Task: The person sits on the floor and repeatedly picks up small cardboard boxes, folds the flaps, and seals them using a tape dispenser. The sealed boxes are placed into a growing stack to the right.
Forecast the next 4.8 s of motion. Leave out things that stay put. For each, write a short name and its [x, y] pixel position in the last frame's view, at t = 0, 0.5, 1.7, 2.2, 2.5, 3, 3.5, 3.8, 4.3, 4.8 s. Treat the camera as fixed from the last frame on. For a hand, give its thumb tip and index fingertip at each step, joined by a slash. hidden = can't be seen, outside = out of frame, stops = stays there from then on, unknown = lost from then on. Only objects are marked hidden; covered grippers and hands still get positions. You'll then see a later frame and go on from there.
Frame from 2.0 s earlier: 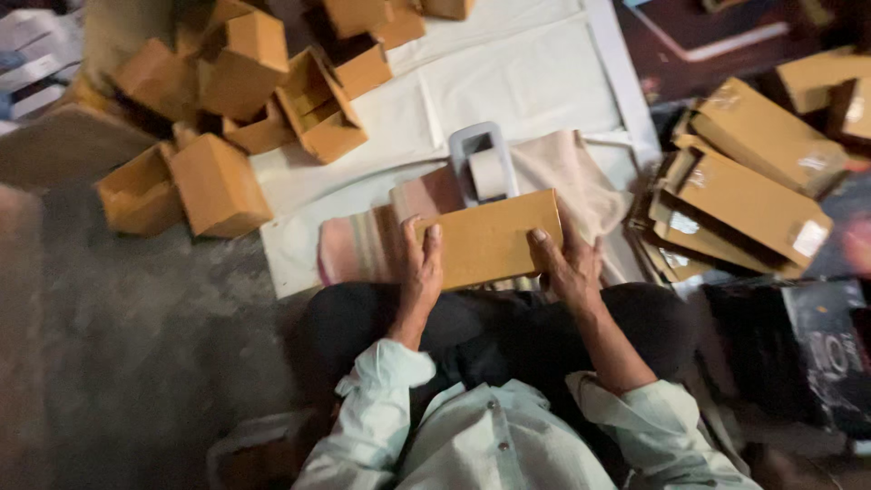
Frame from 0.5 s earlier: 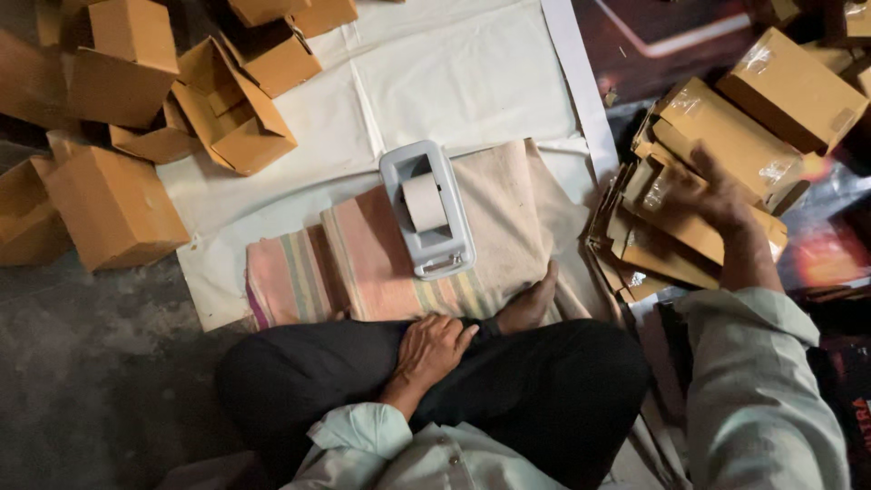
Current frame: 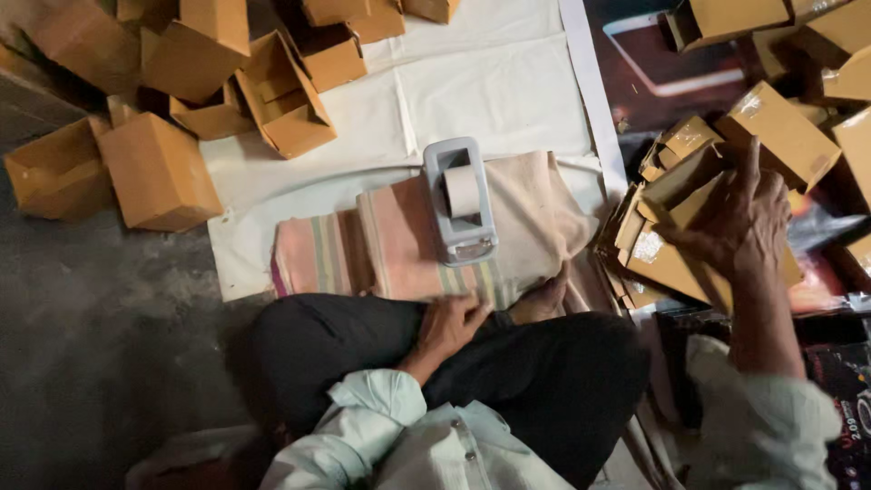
small flat brown cardboard box: [732, 238] [487, 337] [476, 357] [477, 353] [485, 351] [498, 348] [502, 347] [501, 342] stops
left hand: [492, 305]/[472, 312] [454, 277]/[421, 231] [463, 288]/[462, 283] [482, 290]/[470, 279] [486, 283]/[484, 270] [485, 276]/[480, 253] [477, 267]/[483, 258] [466, 265]/[470, 265] [464, 262]/[461, 260] [477, 270]/[457, 259]
right hand: [660, 235]/[769, 143] [467, 327]/[525, 246] [506, 284]/[497, 280] [506, 281]/[505, 275] [513, 224]/[524, 218] [482, 225]/[497, 233] [494, 260]/[505, 257] [495, 266]/[521, 256] [492, 266]/[520, 270] [520, 252]/[532, 266]

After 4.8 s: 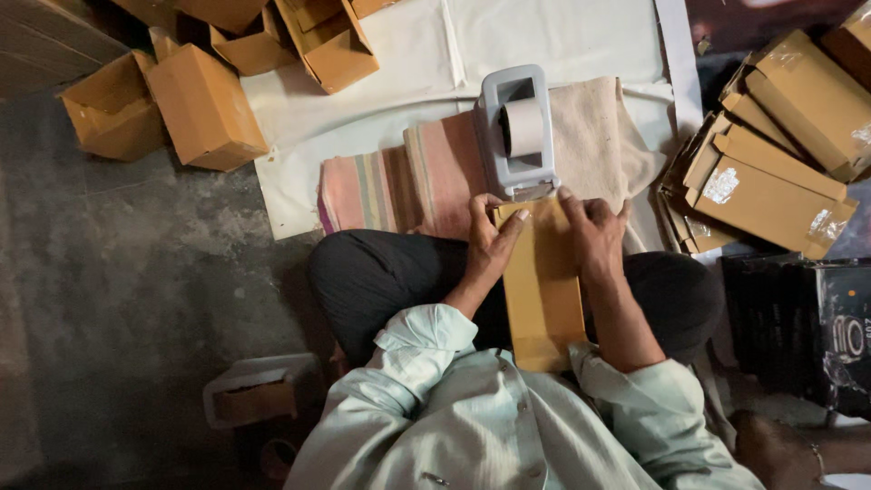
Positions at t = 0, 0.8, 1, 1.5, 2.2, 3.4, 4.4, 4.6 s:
small flat brown cardboard box: [542, 284] [541, 283] [545, 290] [546, 303] [541, 288] [565, 271] [540, 270] [536, 268]
left hand: [523, 213]/[501, 201] [516, 206]/[510, 206] [496, 190]/[511, 188] [526, 195]/[526, 207] [521, 206]/[522, 206] [493, 214]/[487, 222] [474, 240]/[478, 248] [473, 237]/[476, 245]
right hand: [569, 195]/[580, 211] [541, 207]/[540, 213] [544, 210]/[544, 218] [539, 223]/[546, 229] [529, 234]/[551, 222] [614, 284]/[681, 258] [600, 264]/[623, 245] [598, 262]/[611, 246]

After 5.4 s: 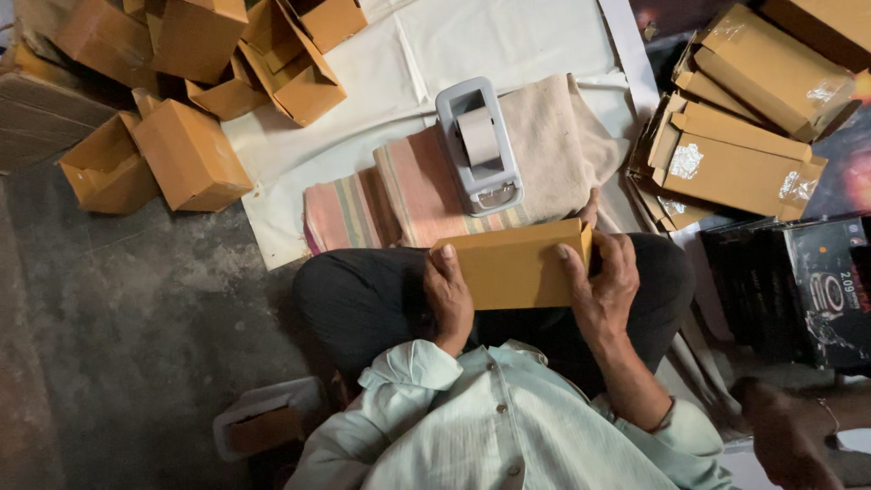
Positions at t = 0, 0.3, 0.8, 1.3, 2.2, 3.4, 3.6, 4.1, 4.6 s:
small flat brown cardboard box: [513, 267] [513, 268] [512, 266] [505, 255] [527, 220] [523, 211] [526, 210] [521, 215] [504, 226]
left hand: [447, 249]/[450, 251] [447, 248]/[445, 248] [446, 249]/[456, 254] [449, 242]/[444, 226] [473, 203]/[466, 178] [488, 206]/[455, 184] [477, 196]/[453, 169] [466, 182]/[464, 171] [500, 224]/[446, 195]
right hand: [561, 250]/[592, 239] [566, 251]/[594, 231] [560, 255]/[577, 216] [563, 240]/[565, 201] [600, 176]/[582, 176] [580, 174]/[581, 166] [578, 173]/[579, 165] [580, 172]/[574, 171] [531, 215]/[565, 175]

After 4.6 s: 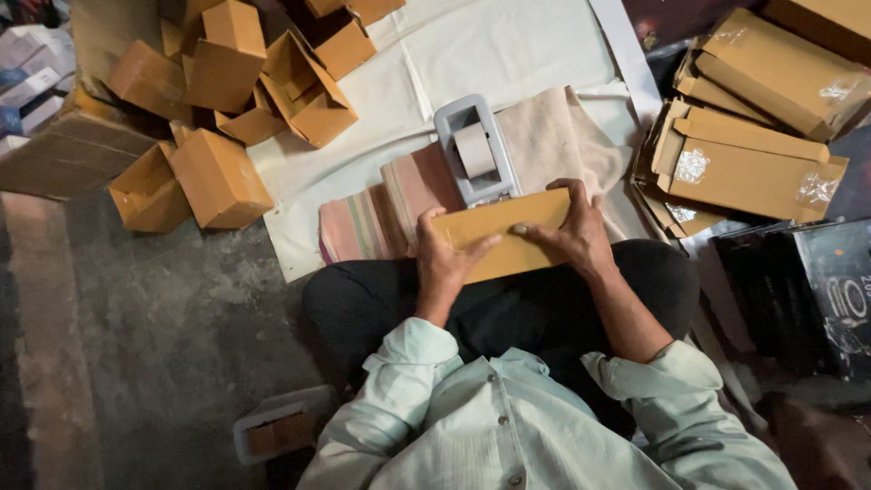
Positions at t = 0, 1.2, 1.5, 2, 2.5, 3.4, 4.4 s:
small flat brown cardboard box: [501, 237] [483, 270] [494, 259] [501, 249] [541, 186] [797, 61] [797, 61]
small flat brown cardboard box: [749, 169] [749, 169] [749, 169] [749, 169] [749, 169] [739, 166] [594, 212]
left hand: [492, 235]/[441, 208] [553, 293]/[523, 223] [536, 288]/[526, 226] [491, 292]/[477, 224] [518, 259]/[485, 188] [494, 252]/[483, 258] [488, 229]/[510, 198]
right hand: [522, 226]/[555, 186] [538, 225]/[532, 215] [535, 217]/[540, 204] [548, 198]/[543, 195] [604, 176]/[622, 143] [667, 184]/[712, 116] [661, 172]/[651, 175]

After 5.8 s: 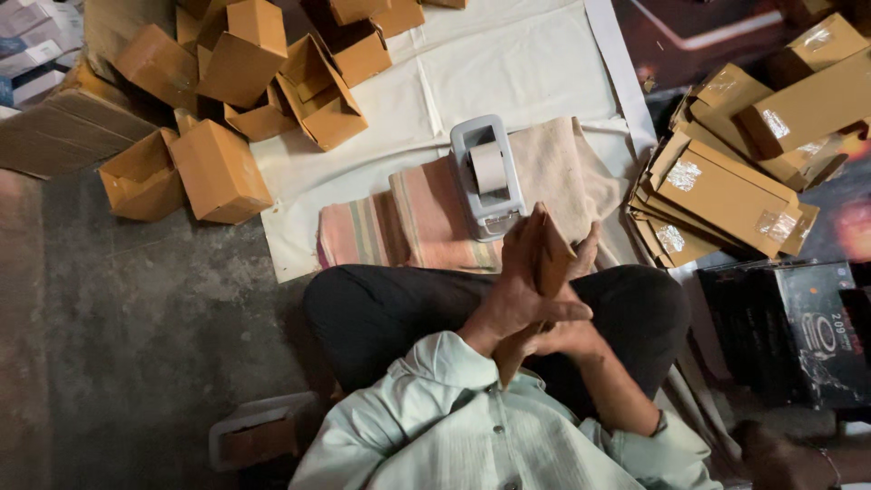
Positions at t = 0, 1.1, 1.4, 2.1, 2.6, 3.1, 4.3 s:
small flat brown cardboard box: [535, 293] [511, 302] [517, 306] [513, 321] [508, 322] [521, 314] [505, 293]
left hand: [583, 315]/[535, 208] [492, 258]/[499, 244] [486, 263]/[500, 251] [513, 270]/[498, 257] [499, 248]/[492, 240] [489, 236]/[495, 230] [496, 187]/[492, 196]
right hand: [526, 349]/[542, 242] [530, 280]/[555, 234] [549, 262]/[555, 241] [536, 273]/[542, 255] [514, 267]/[527, 255] [510, 254]/[516, 237] [505, 235]/[513, 236]

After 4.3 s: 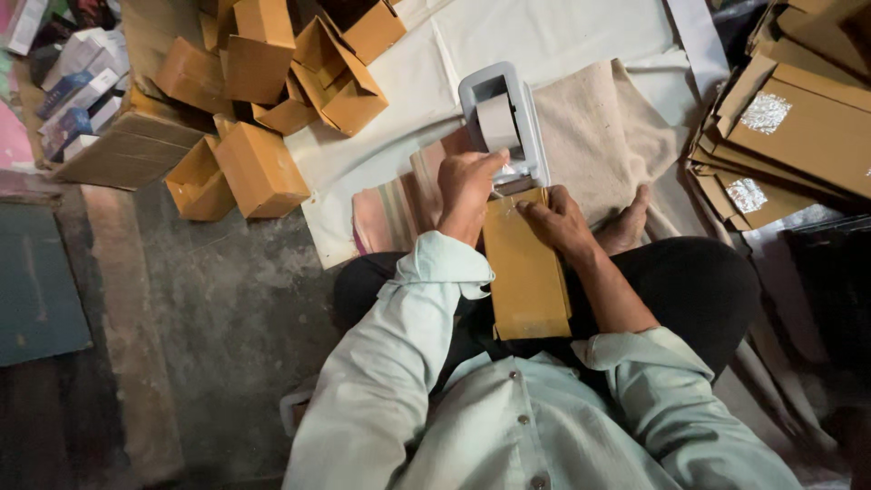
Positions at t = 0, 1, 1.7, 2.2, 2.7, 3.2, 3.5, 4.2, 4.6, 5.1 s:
small flat brown cardboard box: [525, 264] [523, 267] [520, 270] [522, 276] [529, 279] [526, 284] [527, 286] [513, 294] [513, 299] [516, 256]
left hand: [507, 154]/[504, 164] [509, 214]/[488, 203] [507, 219]/[484, 208] [512, 226]/[486, 210] [483, 194]/[510, 194] [509, 191]/[520, 201] [511, 196]/[520, 207] [492, 227]/[473, 219] [522, 263]/[493, 254] [454, 230]/[456, 237]
right hand: [524, 203]/[536, 203] [534, 212]/[536, 188] [531, 212]/[538, 190] [522, 224]/[526, 206] [516, 228]/[522, 214] [513, 242]/[524, 223] [513, 241]/[521, 226] [502, 271]/[513, 243] [504, 283]/[507, 240] [555, 237]/[583, 206]

